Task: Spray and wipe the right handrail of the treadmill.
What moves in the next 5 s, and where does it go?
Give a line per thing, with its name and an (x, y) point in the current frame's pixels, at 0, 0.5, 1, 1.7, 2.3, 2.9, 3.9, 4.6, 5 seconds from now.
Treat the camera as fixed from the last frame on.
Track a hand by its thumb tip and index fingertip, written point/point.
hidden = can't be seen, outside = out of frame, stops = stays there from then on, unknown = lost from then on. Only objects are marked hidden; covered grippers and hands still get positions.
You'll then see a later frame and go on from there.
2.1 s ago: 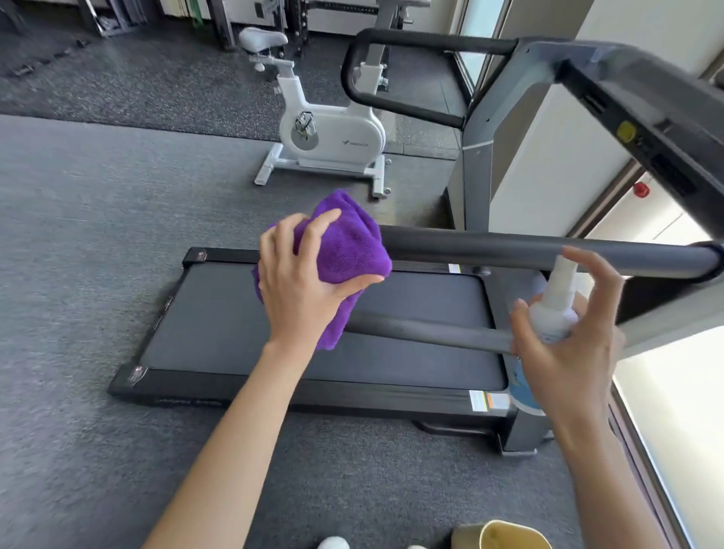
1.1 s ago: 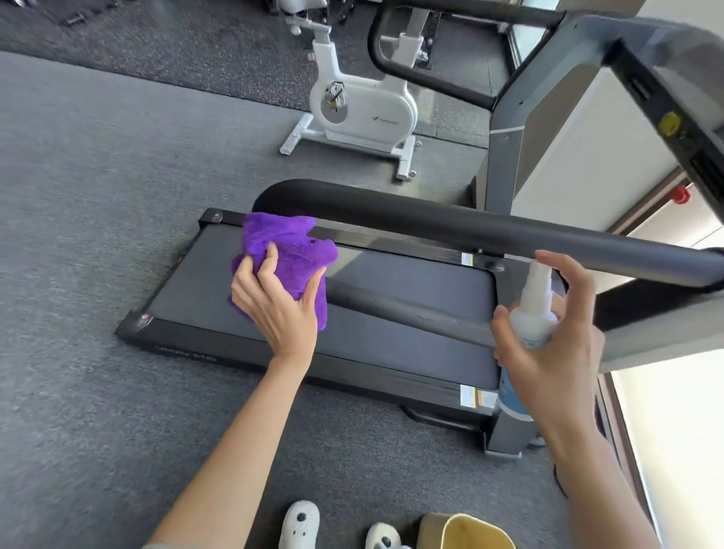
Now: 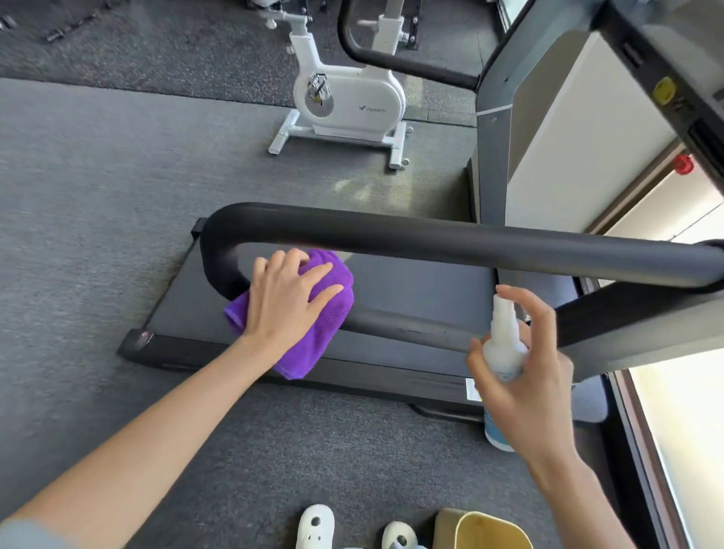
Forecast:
purple cloth: (297, 310) (298, 308) (322, 322) (360, 326) (451, 344) (436, 339) (460, 345) (314, 318) (427, 335)
white spray bottle with blue label: (503, 372) (496, 366) (478, 368) (526, 387) (576, 429) (597, 435) (588, 426) (482, 408) (573, 470)
left hand: (331, 285)/(318, 270) (336, 301)/(320, 272) (352, 291)/(327, 299) (399, 308)/(372, 298) (515, 339)/(479, 313) (490, 352)/(461, 310) (509, 364)/(484, 314) (364, 324)/(336, 291) (485, 351)/(454, 311)
right hand: (469, 347)/(497, 301) (461, 342)/(488, 295) (448, 343)/(469, 296) (499, 361)/(522, 314) (539, 397)/(574, 355) (564, 403)/(598, 363) (556, 398)/(590, 355) (458, 378)/(479, 335) (545, 428)/(578, 390)

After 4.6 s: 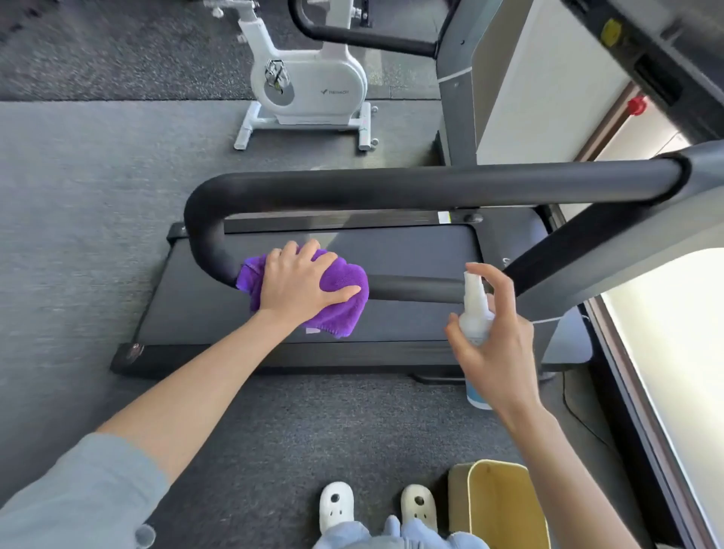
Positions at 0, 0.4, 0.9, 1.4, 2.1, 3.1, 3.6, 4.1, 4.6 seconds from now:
purple cloth: (308, 290) (418, 291) (360, 291) (340, 287) (361, 285) (303, 320) (314, 313) stops
white spray bottle with blue label: (477, 340) (564, 380) (521, 352) (523, 374) (543, 373) (473, 368) (480, 371) (468, 357) (476, 366)
left hand: (357, 287)/(325, 263) (474, 296)/(441, 267) (404, 297)/(373, 266) (393, 287)/(361, 265) (398, 305)/(379, 261) (271, 310)/(266, 315) (270, 289)/(257, 299) (309, 300)/(272, 302) (312, 288)/(285, 306)
right hand: (452, 319)/(466, 272) (535, 350)/(561, 308) (496, 330)/(514, 281) (497, 348)/(513, 298) (515, 346)/(532, 297) (446, 350)/(445, 303) (452, 355)/(450, 310) (442, 346)/(438, 299) (447, 353)/(445, 308)

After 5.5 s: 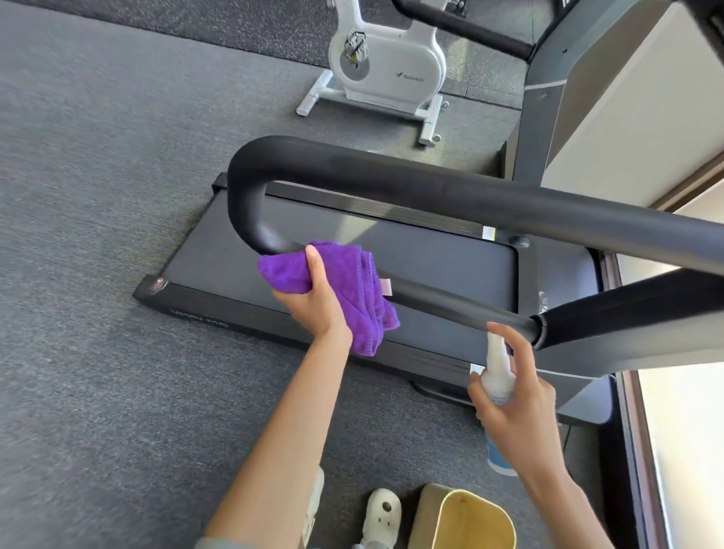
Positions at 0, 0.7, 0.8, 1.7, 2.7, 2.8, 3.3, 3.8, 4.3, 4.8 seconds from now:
purple cloth: (336, 290) (455, 321) (480, 329) (347, 296) (251, 204) (262, 192) (287, 186) (411, 206) (399, 204) (613, 248)
white spray bottle with blue label: (500, 402) (598, 431) (616, 444) (485, 394) (451, 383) (454, 379) (481, 373) (579, 382) (627, 392) outside
left hand: (314, 248)/(294, 262) (447, 280)/(408, 294) (475, 288)/(437, 301) (351, 263)/(334, 263) (263, 159)/(246, 129) (292, 150)/(267, 112) (353, 153)/(303, 119) (531, 133)/(455, 166) (506, 165)/(440, 154) outside/(685, 199)
right hand: (471, 380)/(484, 332) (556, 399)/(593, 355) (575, 412)/(610, 369) (455, 367)/(473, 319) (424, 350)/(441, 301) (426, 346)/(446, 297) (450, 338)/(475, 286) (534, 339)/(592, 290) (581, 343)/(652, 293) (686, 377)/outside

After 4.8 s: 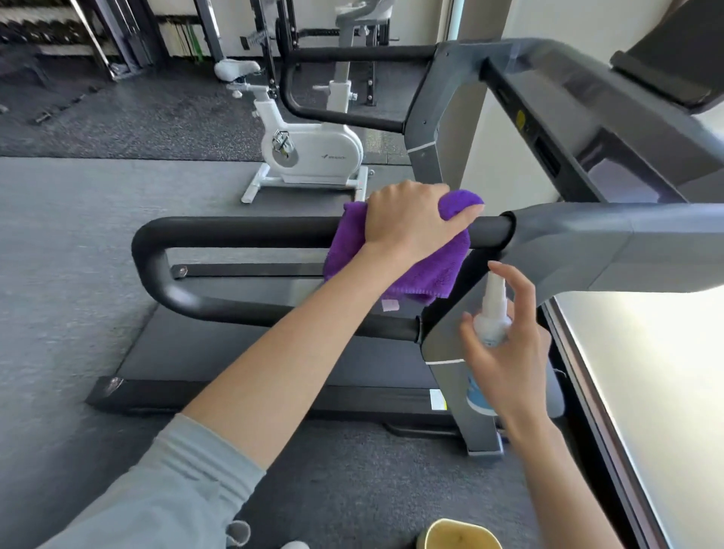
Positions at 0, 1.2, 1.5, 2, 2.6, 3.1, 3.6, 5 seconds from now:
purple cloth: (407, 246) (268, 248) (234, 264) (247, 254) (377, 250) (463, 266) (301, 261) (311, 244)
white spray bottle with blue label: (489, 344) (452, 339) (431, 342) (418, 342) (500, 359) (570, 379) (453, 352) (431, 325)
left hand: (482, 205)/(440, 206) (304, 209)/(270, 217) (202, 221)/(191, 250) (174, 201)/(198, 225) (340, 201)/(339, 227) (451, 215)/(413, 236) (257, 201)/(261, 235) (341, 218)/(328, 189)
right hand: (467, 319)/(486, 272) (432, 314)/(451, 272) (410, 320)/(427, 276) (397, 323)/(406, 278) (474, 334)/(502, 290) (536, 346)/(582, 300) (431, 326)/(454, 282) (411, 305)/(430, 260)

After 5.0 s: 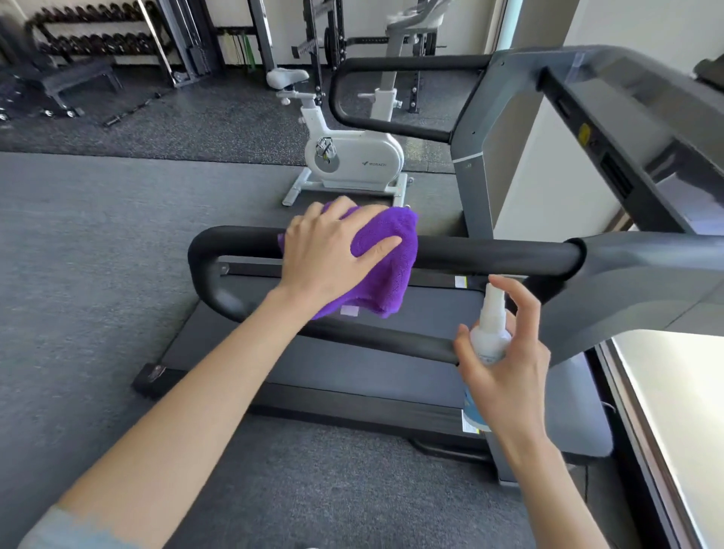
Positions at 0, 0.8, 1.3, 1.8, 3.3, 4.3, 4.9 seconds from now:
purple cloth: (360, 260) (456, 264) (502, 267) (245, 254) (208, 272) (322, 327) (359, 364)
white spray bottle with blue label: (485, 358) (546, 371) (569, 368) (439, 341) (365, 379) (474, 393) (482, 343)
left hand: (394, 237)/(380, 205) (503, 240)/(475, 211) (559, 248)/(514, 221) (265, 225)/(246, 211) (232, 266)/(177, 253) (318, 302)/(302, 330) (352, 335)/(339, 357)
right hand: (461, 332)/(489, 288) (517, 337)/(562, 293) (542, 333)/(586, 290) (421, 314)/(440, 268) (360, 357)/(367, 314) (452, 370)/(471, 329) (467, 316)/(489, 271)

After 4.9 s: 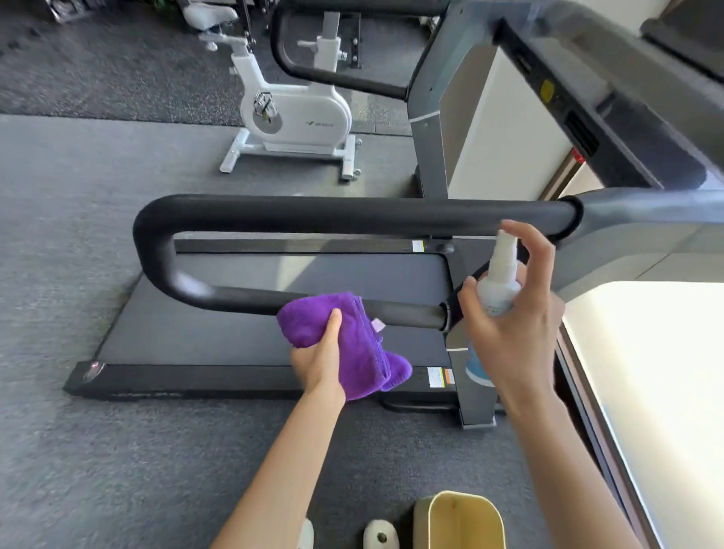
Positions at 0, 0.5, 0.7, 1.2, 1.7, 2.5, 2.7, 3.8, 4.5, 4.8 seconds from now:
purple cloth: (345, 340) (320, 325) (321, 326) (300, 329) (261, 364) (295, 358) (299, 337) (292, 308) (288, 306) (366, 308)
white spray bottle with blue label: (493, 309) (486, 296) (481, 295) (368, 299) (357, 360) (427, 373) (436, 372) (431, 351) (442, 347) (468, 351)
left hand: (336, 310)/(321, 334) (323, 286)/(301, 296) (324, 287)/(301, 296) (301, 293)/(280, 302) (259, 324)/(241, 336) (301, 320)/(280, 323) (309, 304)/(277, 298) (334, 289)/(319, 280) (330, 303)/(313, 285) (424, 305)/(404, 293)
right hand: (471, 282)/(502, 233) (474, 270)/(497, 221) (463, 267)/(488, 211) (352, 278)/(357, 221) (344, 342)/(345, 296) (417, 353)/(431, 313) (424, 354)/(437, 312) (417, 331)/(431, 292) (430, 330)/(438, 291) (453, 333)/(464, 292)

